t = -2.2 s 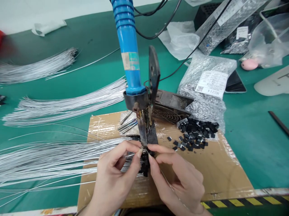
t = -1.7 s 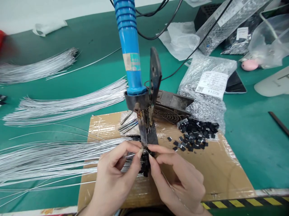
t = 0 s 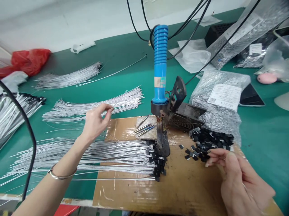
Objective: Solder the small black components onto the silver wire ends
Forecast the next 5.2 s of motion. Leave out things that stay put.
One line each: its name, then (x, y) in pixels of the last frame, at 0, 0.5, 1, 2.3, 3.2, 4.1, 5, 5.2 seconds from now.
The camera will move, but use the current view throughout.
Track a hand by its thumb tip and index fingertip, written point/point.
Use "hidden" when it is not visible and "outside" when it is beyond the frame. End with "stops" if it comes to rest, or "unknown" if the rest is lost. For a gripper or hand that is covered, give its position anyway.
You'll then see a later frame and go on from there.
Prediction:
thin solder wire: (245, 187) (211, 186) (179, 185) (191, 173) (190, 177) stops
small bunch of silver wires: (102, 110) (96, 151) (118, 170) (141, 168) (143, 169) (143, 167) stops
left hand: (111, 110)/(113, 111) (108, 152)/(106, 161) (124, 168)/(124, 179) (156, 165)/(155, 175) (158, 167)/(155, 178) (157, 164)/(155, 174) (156, 162)/(155, 169) (156, 163)/(156, 171)
right hand: (226, 153)/(213, 152) (205, 164)/(196, 174) (161, 178)/(166, 190) (172, 164)/(160, 167) (163, 169)/(159, 175) (164, 166)/(161, 173) (163, 166)/(158, 166) (163, 166)/(158, 167)

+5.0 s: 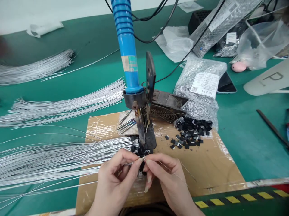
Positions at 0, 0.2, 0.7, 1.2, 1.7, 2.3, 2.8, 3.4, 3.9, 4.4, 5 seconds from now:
thin solder wire: (174, 169) (174, 169) (174, 168) (174, 169) (175, 172) (175, 173) (175, 174) (182, 170) (196, 167) (196, 170) (178, 169)
small black component: hidden hidden hidden hidden hidden (173, 146) (173, 146) (173, 146) (173, 148) (172, 148) (149, 151)
left hand: (141, 159)/(140, 166) (141, 160)/(141, 168) (141, 164)/(141, 171) (141, 162)/(141, 168) (140, 161)/(140, 167) (140, 161)/(141, 167) (140, 161)/(141, 165) (139, 159)/(139, 159) (138, 160)/(139, 162) (138, 160)/(139, 164) (141, 158)/(141, 164)
right hand: (148, 161)/(143, 162) (147, 162)/(143, 164) (149, 163)/(147, 170) (149, 161)/(146, 167) (151, 160)/(145, 164) (151, 158)/(146, 164) (151, 158)/(146, 164) (164, 155)/(156, 154) (177, 150)/(176, 149) (174, 151)/(172, 149) (151, 153)/(150, 156)

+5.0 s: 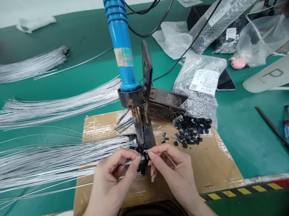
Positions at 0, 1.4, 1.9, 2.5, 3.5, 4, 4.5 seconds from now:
thin solder wire: (177, 169) (172, 171) (172, 173) (171, 173) (170, 173) (169, 174) (170, 176)
small bunch of silver wires: (125, 164) (125, 158) (124, 153) stops
small black component: (142, 157) (143, 153) (141, 148) stops
left hand: (139, 158)/(139, 164) (140, 152)/(139, 159) (137, 148)/(136, 153) (138, 148)/(138, 153) (137, 147)/(137, 153) (136, 148)/(137, 154) (137, 150)/(138, 156)
right hand: (149, 153)/(148, 156) (166, 157)/(167, 171) (154, 156)/(159, 166) (154, 155)/(159, 166) (153, 155)/(158, 167) stops

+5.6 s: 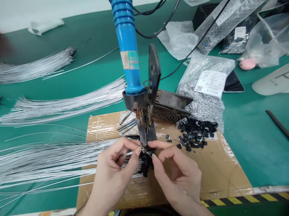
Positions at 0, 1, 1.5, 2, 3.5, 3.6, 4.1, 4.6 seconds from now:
right hand: (154, 158)/(158, 168) (154, 158)/(158, 168) (155, 158)/(157, 167) (155, 159)/(156, 168) (154, 158)/(154, 165) stops

